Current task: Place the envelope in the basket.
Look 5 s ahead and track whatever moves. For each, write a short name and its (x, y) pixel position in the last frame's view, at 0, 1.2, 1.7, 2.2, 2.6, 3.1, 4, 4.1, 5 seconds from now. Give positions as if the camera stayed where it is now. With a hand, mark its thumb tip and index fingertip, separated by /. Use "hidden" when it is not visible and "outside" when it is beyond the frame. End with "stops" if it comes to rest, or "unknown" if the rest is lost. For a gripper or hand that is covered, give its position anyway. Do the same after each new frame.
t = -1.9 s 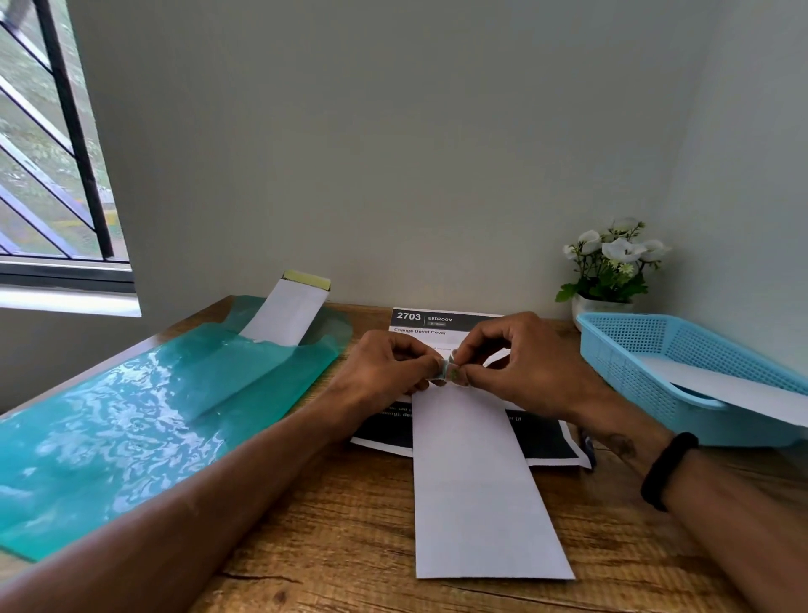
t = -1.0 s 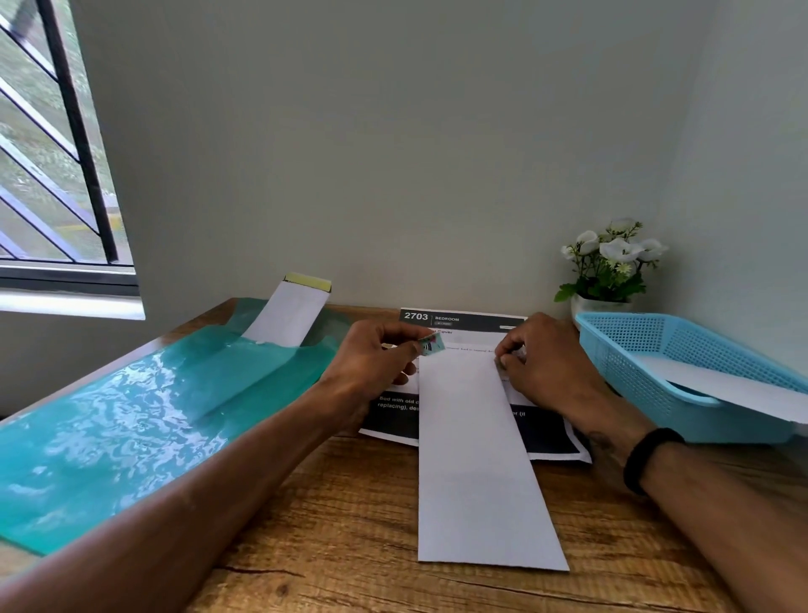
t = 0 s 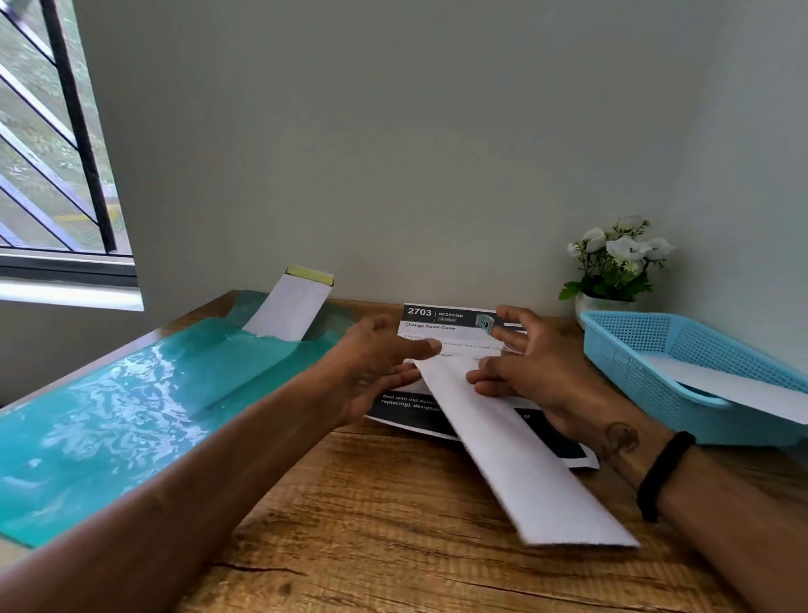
white envelope (green stamp): (511, 449) (414, 254) (422, 248) (419, 253) (422, 230) (432, 225) (379, 289) (382, 295) (573, 250)
green stamp: (485, 322) (468, 323) (457, 343) (454, 343) (454, 341) (452, 347) (450, 356) (440, 368) hidden
left hand: (440, 351)/(412, 321) (429, 324)/(426, 314) (434, 323)/(428, 315) (445, 335)/(431, 318) (448, 333)/(427, 312) (461, 338)/(440, 313) (366, 275)/(363, 264) (366, 273)/(364, 259) (543, 247)/(539, 223)
right hand: (472, 370)/(492, 306) (470, 325)/(488, 290) (461, 339)/(479, 311) (458, 337)/(476, 318) (456, 337)/(477, 320) (467, 335)/(482, 310) (466, 342)/(473, 313) (469, 320)/(481, 291) (674, 194)/(673, 177)

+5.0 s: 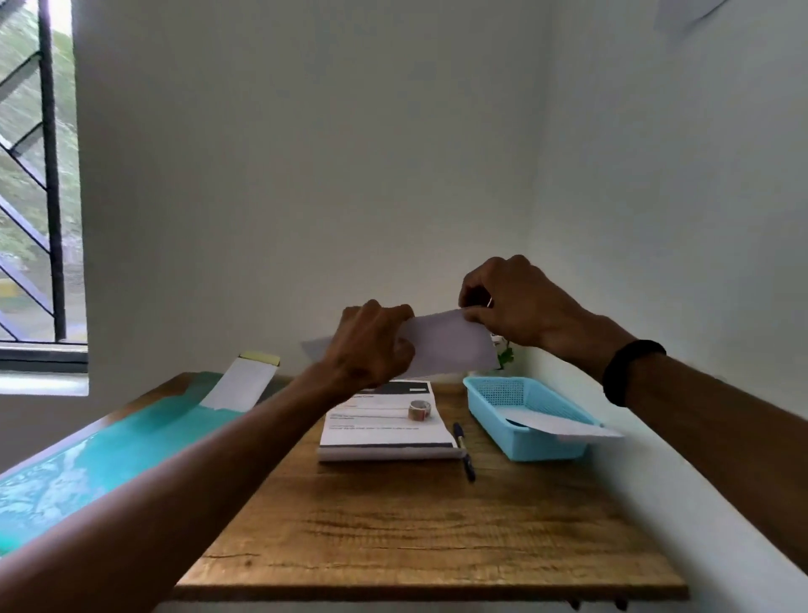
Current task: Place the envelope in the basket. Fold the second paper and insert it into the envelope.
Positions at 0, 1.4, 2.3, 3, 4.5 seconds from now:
white envelope (green stamp): (417, 345) (597, 428) (571, 426) (537, 417) (537, 417)
left hand: (412, 341)/(412, 325) (570, 435)/(583, 414) (558, 441)/(560, 430) (329, 381)/(324, 392) (340, 409)/(314, 365)
right hand: (472, 313)/(471, 305) (641, 425)/(633, 408) (595, 439)/(587, 421) (385, 401)/(390, 394) (428, 398)/(433, 399)

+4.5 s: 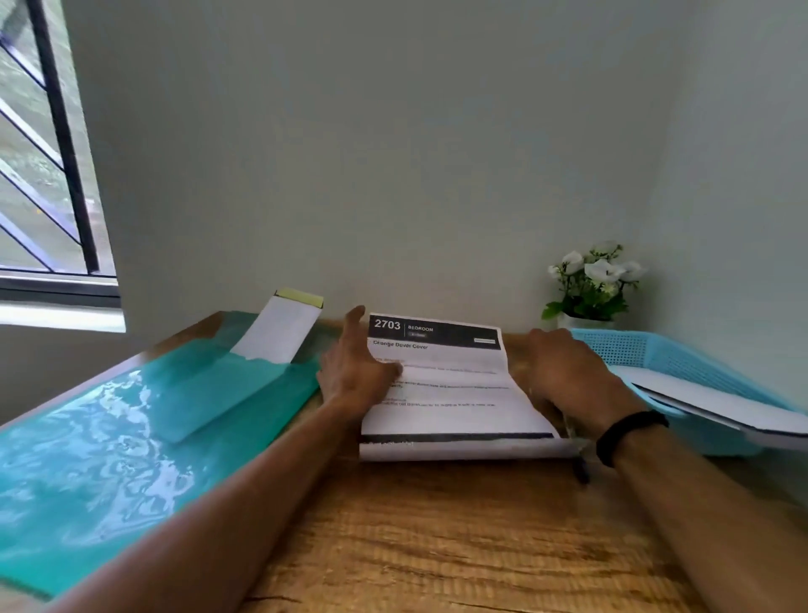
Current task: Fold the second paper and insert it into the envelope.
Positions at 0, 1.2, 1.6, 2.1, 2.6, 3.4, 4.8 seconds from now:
black-and-white printed sheet: (448, 388) (441, 392) (437, 404) (440, 365) (439, 351) (438, 318) (373, 298)
left hand: (399, 364)/(364, 307) (372, 342)/(378, 331) (357, 347)/(371, 338) (364, 310)/(374, 323) (362, 338)/(372, 333) (364, 316)/(364, 327) (395, 320)/(405, 324)
right hand: (519, 357)/(524, 358) (494, 345)/(496, 326) (513, 330)/(495, 317) (484, 354)/(483, 332) (502, 338)/(489, 331) (492, 343)/(490, 323) (423, 339)/(452, 298)

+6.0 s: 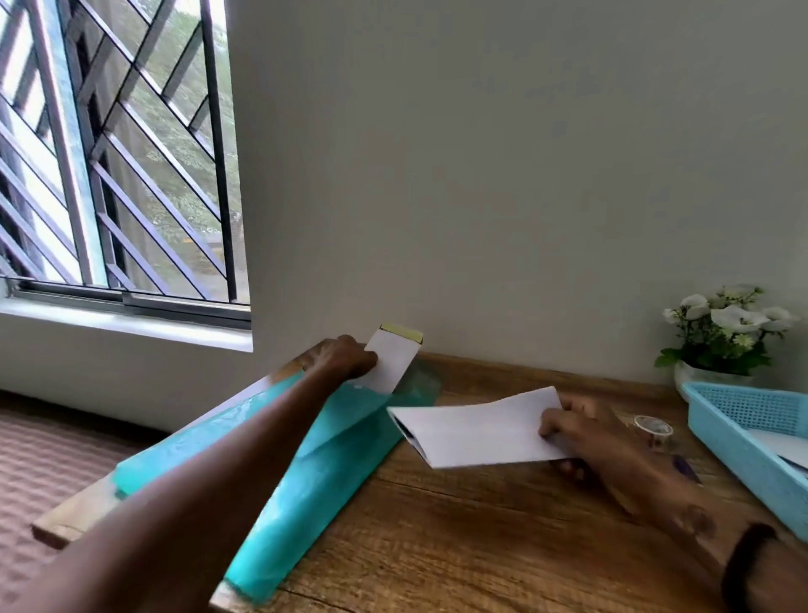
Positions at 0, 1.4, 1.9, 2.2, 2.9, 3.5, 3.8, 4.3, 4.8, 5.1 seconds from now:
black-and-white printed sheet: (480, 431) (595, 341) (604, 336) (579, 357) (566, 376) (561, 397) (556, 394) (551, 384) (547, 387) (549, 393)
white envelope with yellow flap: (381, 373) (403, 357) (387, 395) (386, 400) (376, 397) (385, 392) (403, 398) (410, 389) (414, 387) (429, 389)
left hand: (374, 355)/(357, 358) (470, 316)/(472, 318) (448, 336)/(436, 363) (445, 336)/(436, 364) (432, 328)/(426, 351) (450, 337)/(441, 358) (512, 396)/(485, 361) (510, 426)/(488, 338) (517, 430)/(496, 340) (530, 434)/(513, 343)
right hand: (541, 426)/(527, 422) (646, 389)/(644, 365) (660, 368)/(666, 353) (636, 382)/(646, 360) (618, 404)/(623, 368) (612, 425)/(615, 395) (613, 420)/(614, 395) (634, 398)/(652, 378) (593, 406)/(596, 387) (563, 421)/(561, 390)

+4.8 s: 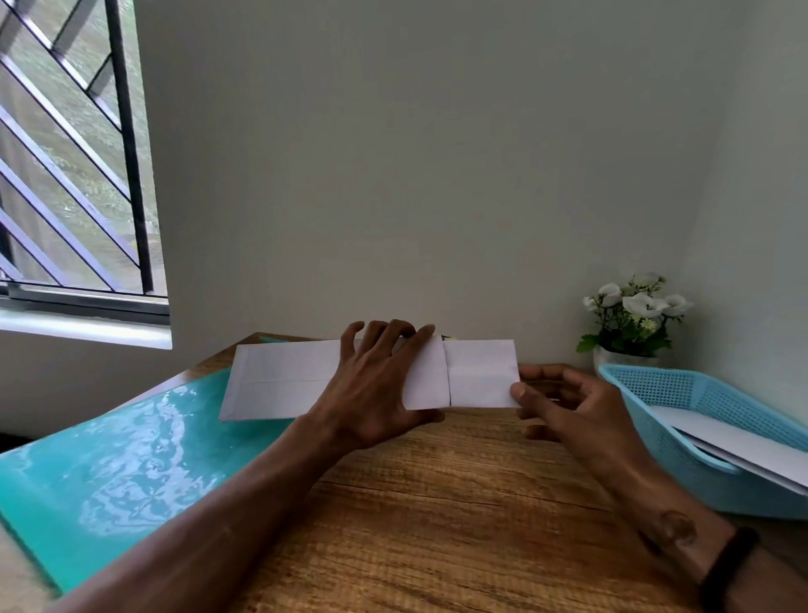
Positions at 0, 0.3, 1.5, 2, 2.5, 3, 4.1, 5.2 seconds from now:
small roll of stamps: (567, 416) (567, 416) (567, 416) (567, 416) (567, 416) (567, 416) (567, 416) (482, 371)
white envelope with yellow flap: (338, 378) (354, 379) (401, 399) (432, 467) (476, 532) (544, 541) (472, 510) (473, 494)
left hand: (444, 417)/(426, 327) (456, 420)/(442, 330) (501, 400)/(486, 320) (459, 367)/(456, 352) (473, 402)/(473, 395) (476, 398)/(475, 375) (454, 399)/(454, 384) (480, 392)/(475, 370)
right hand: (515, 389)/(519, 371) (484, 405)/(485, 375) (518, 393)/(518, 381) (518, 391)/(523, 378) (497, 411)/(490, 399) (504, 401)/(514, 376) (461, 425)/(451, 422) (495, 391)/(493, 392)

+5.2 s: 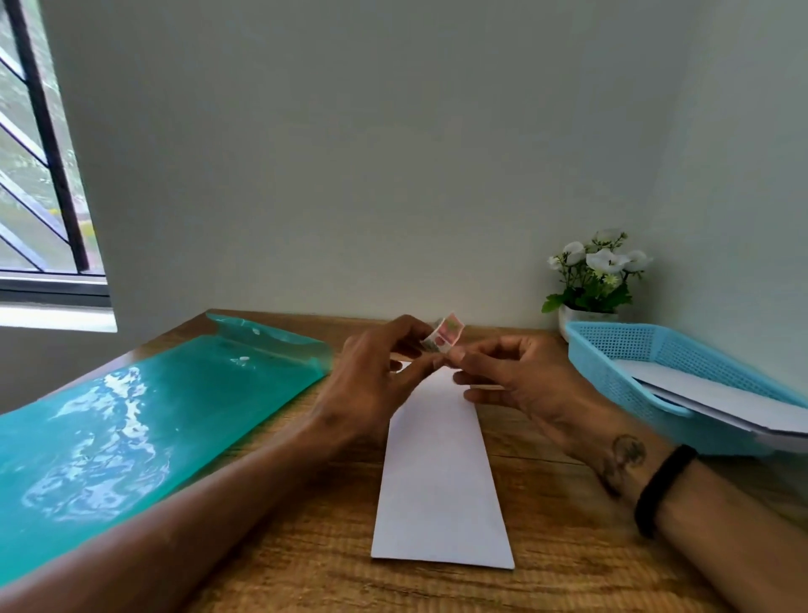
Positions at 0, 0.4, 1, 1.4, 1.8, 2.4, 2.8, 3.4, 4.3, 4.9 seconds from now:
small roll of stamps: (444, 334) (444, 361) (423, 353) (363, 364) hidden hidden hidden hidden hidden hidden
white envelope with yellow flap: (439, 458) (439, 458) (439, 458) (438, 454) (444, 425) (462, 308) (405, 269) (420, 273) (424, 263) (415, 263)
red stamp: hidden hidden (453, 358) (454, 340) (484, 330) (529, 314) (471, 326) (453, 358) (455, 359) (444, 364)
left hand: (443, 355)/(438, 334) (440, 369)/(435, 366) (429, 358)/(418, 359) (383, 356)/(369, 333) (448, 359)/(400, 337) (452, 364)/(446, 366) (417, 350)/(414, 346) (427, 347)/(434, 349) (434, 350)/(440, 349) (446, 359)/(433, 347)
right hand: (458, 353)/(457, 355) (462, 352)/(471, 310) (458, 354)/(469, 325) (449, 391)/(470, 307) (442, 413)/(473, 304) (482, 340)/(569, 282) (478, 325)/(504, 291) (454, 354)/(480, 327) (454, 351)/(479, 324) (443, 357)/(472, 329)

